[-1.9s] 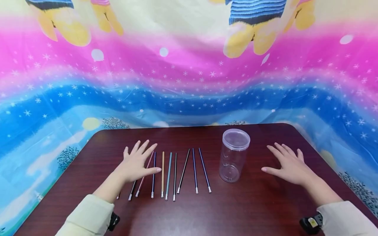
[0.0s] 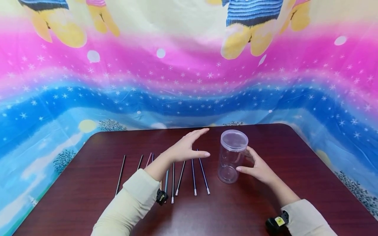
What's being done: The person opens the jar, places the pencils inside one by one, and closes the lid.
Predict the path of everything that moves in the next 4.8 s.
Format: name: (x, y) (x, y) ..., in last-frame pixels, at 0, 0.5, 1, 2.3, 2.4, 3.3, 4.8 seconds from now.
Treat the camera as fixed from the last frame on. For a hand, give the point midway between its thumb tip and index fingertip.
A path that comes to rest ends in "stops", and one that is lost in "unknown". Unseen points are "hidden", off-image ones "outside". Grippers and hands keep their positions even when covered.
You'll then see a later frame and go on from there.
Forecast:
left hand: (211, 141) (224, 138) (235, 139) (242, 141) (242, 141) (241, 142) (237, 139)

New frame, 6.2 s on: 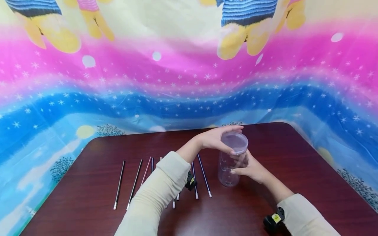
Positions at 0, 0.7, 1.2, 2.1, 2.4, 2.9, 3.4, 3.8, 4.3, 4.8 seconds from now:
clear round jar lid: (234, 142) (234, 142) (234, 142) (234, 138) (232, 138) (219, 143) (211, 153) (206, 166) (203, 179) (202, 194)
left hand: (241, 140) (235, 139) (239, 142) (239, 137) (237, 138) (224, 142) (215, 153) (212, 166) (208, 180) (207, 196)

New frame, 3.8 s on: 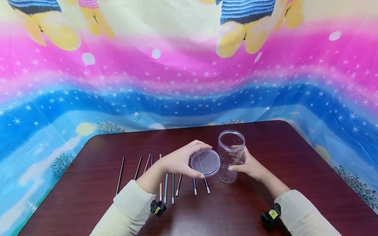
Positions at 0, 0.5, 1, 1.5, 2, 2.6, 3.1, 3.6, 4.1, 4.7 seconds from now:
clear round jar lid: (205, 163) (202, 175) (201, 190) (199, 208) (197, 219) stops
left hand: (211, 163) (207, 177) (205, 192) (204, 210) (202, 223) (200, 225) (200, 225) (201, 215) (190, 196) (169, 177)

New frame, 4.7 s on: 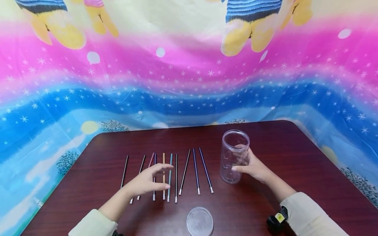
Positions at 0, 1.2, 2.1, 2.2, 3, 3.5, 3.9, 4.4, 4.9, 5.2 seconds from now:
black pencil with white eraser: (123, 177) (123, 177) (123, 177) (123, 177) (123, 177) (121, 177) (121, 173) (136, 160) (160, 149) (173, 141)
left hand: (172, 176) (133, 165) (127, 167) (126, 167) (126, 171) (125, 171) (126, 163) (140, 147) (162, 135) (173, 129)

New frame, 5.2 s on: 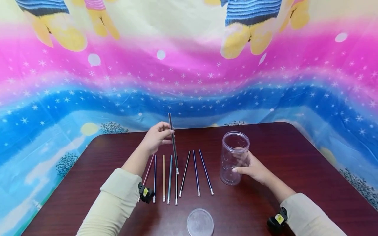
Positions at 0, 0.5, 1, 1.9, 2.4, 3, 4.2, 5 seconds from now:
black pencil with white eraser: (174, 142) (190, 133) (204, 117) (228, 127) (231, 136) (233, 148) (233, 157) (233, 157)
left hand: (174, 130) (188, 118) (200, 102) (228, 109) (235, 118) (239, 124) (212, 122) (178, 136)

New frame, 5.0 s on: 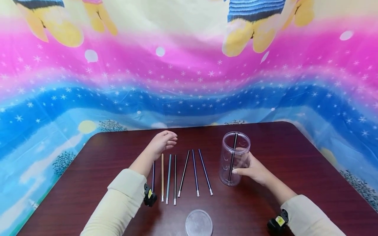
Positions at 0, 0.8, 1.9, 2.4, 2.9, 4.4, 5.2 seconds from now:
black pencil with white eraser: (136, 179) (136, 179) (136, 179) (137, 180) (133, 178) (146, 159) (182, 141)
left hand: (177, 135) (147, 150) (142, 167) (142, 168) (140, 167) (153, 143) (190, 121)

